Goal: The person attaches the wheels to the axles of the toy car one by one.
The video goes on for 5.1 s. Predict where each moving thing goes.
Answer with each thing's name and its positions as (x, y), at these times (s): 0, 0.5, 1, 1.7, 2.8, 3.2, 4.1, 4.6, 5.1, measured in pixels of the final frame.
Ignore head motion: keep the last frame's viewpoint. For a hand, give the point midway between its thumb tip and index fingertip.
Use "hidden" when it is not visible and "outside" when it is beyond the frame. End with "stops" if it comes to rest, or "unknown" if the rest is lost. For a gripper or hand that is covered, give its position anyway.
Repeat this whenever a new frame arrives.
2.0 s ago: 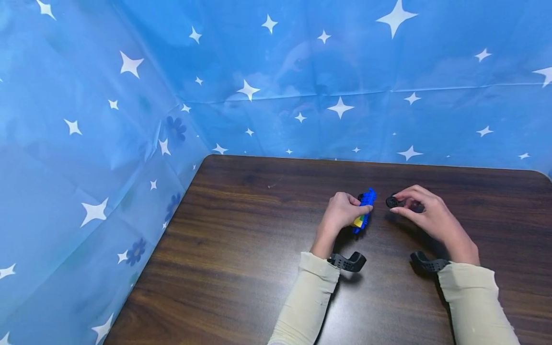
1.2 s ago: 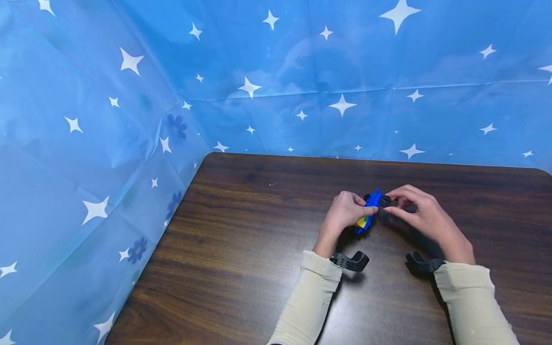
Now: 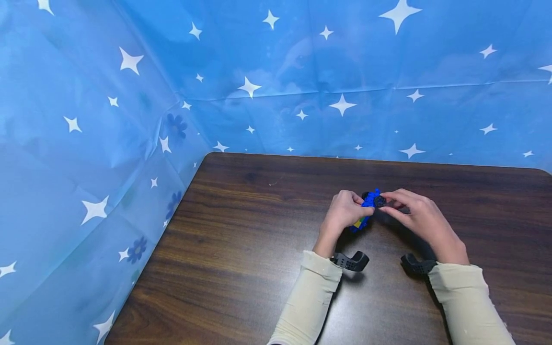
black toy wheel: (379, 201) (381, 202) (383, 199) (381, 198) (378, 197) (379, 196) (371, 195) stops
right hand: (370, 202) (370, 202) (371, 200) (371, 198) (367, 197) (367, 196) (375, 194) (394, 197) (392, 197)

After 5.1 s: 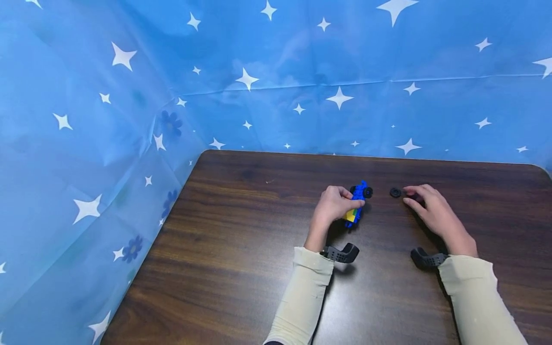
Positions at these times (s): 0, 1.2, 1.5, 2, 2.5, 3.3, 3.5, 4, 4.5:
black toy wheel: (395, 193) (395, 191) (395, 192) (394, 193) (395, 192) (393, 193) (391, 194) (384, 199) (377, 204)
right hand: (389, 192) (382, 189) (382, 190) (381, 191) (382, 192) (380, 192) (379, 194) (372, 199) (367, 205)

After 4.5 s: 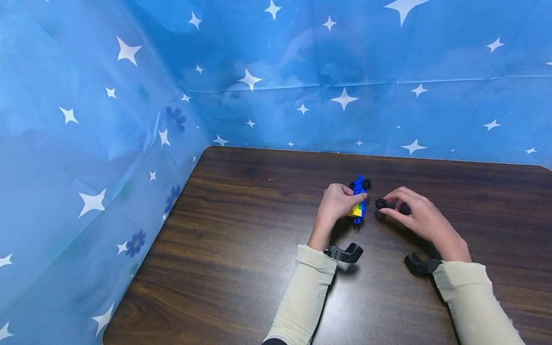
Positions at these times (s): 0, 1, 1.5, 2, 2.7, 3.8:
black toy wheel: (380, 204) (369, 208) (369, 209) (369, 209) (368, 205) (365, 202)
left hand: (348, 198) (350, 196) (351, 195) (351, 194) (349, 190) (346, 186)
right hand: (370, 204) (360, 209) (360, 210) (359, 209) (357, 206) (354, 201)

